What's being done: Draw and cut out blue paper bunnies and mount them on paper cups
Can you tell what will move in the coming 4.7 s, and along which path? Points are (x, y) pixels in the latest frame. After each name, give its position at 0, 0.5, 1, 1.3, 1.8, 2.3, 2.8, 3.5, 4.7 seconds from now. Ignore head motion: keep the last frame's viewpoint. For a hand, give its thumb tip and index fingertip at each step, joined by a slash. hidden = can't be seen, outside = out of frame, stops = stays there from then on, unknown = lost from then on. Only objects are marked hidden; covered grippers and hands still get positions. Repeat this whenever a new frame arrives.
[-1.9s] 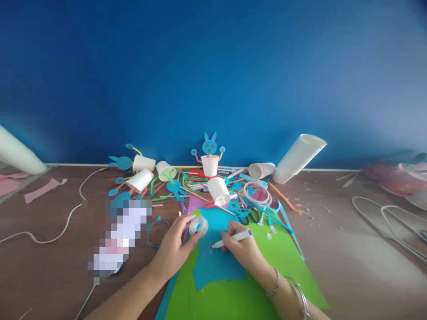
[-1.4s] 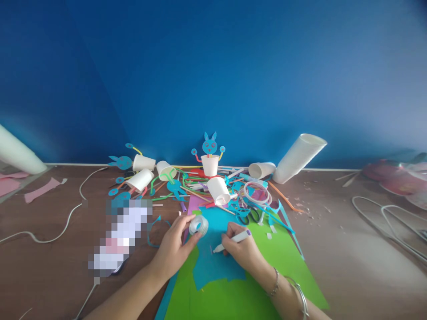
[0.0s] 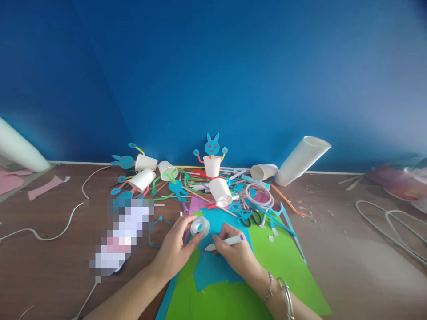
white marker with purple end: (225, 243) (225, 243) (226, 245) (227, 246) (226, 245) (246, 227) (247, 228) (265, 216) (277, 208)
small clear tape roll: (200, 228) (199, 228) (200, 228) (199, 228) (199, 228) (200, 227) (194, 222) (197, 216) hidden
left hand: (201, 234)/(199, 218) (200, 233)/(199, 218) (200, 234)/(199, 218) (201, 233)/(199, 218) (200, 234)/(199, 218) (201, 233)/(198, 217) (195, 228)/(195, 212) (202, 238)/(212, 227) (205, 201)/(213, 202)
right hand: (214, 236)/(221, 245) (214, 236)/(222, 245) (217, 239)/(223, 247) (217, 241)/(224, 247) (216, 239)/(223, 246) (237, 216)/(242, 233) (241, 215)/(243, 229) (263, 204)/(264, 218) (291, 202)/(287, 214)

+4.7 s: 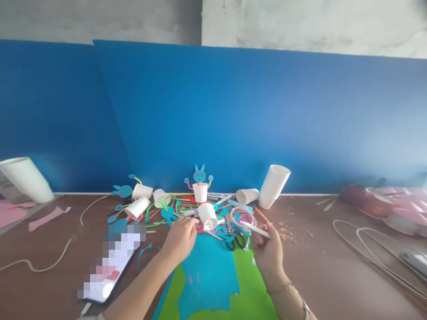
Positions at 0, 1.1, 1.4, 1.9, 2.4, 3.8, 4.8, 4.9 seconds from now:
white marker with purple end: (254, 228) (232, 236) (227, 240) (221, 244) (223, 243) (200, 234) stops
purple marker cap: hidden hidden (178, 217) (200, 227) (207, 236) hidden hidden hidden
white marker with red end: hidden hidden hidden hidden hidden (223, 227) (242, 243) (239, 246)
left hand: (193, 226)/(200, 226) (177, 228)/(176, 227) (178, 224)/(182, 215) (202, 223)/(201, 224) (207, 230)/(204, 246) (210, 236)/(212, 226) (217, 262)/(220, 253) (212, 254)/(219, 248)
right hand: (264, 222)/(263, 234) (236, 229)/(237, 239) (230, 236)/(228, 238) (223, 247)/(217, 242) (223, 240)/(218, 241) unknown

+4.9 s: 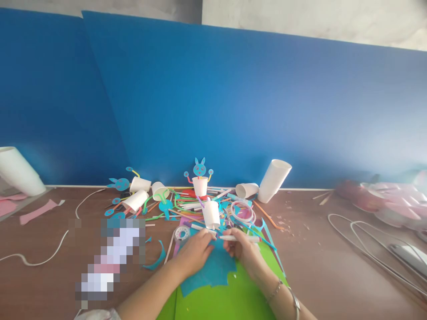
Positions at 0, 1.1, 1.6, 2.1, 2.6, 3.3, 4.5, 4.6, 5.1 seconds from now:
white marker with red end: (240, 238) (226, 258) stops
left hand: (212, 246)/(218, 240) (205, 233)/(215, 233) stops
right hand: (232, 228)/(224, 236) (212, 256)/(220, 259) (212, 257)/(220, 259) (211, 258)/(220, 260) (212, 257)/(220, 259) (212, 255)/(222, 258) (218, 256)/(223, 260) (217, 257)/(223, 260) (214, 257)/(220, 260)

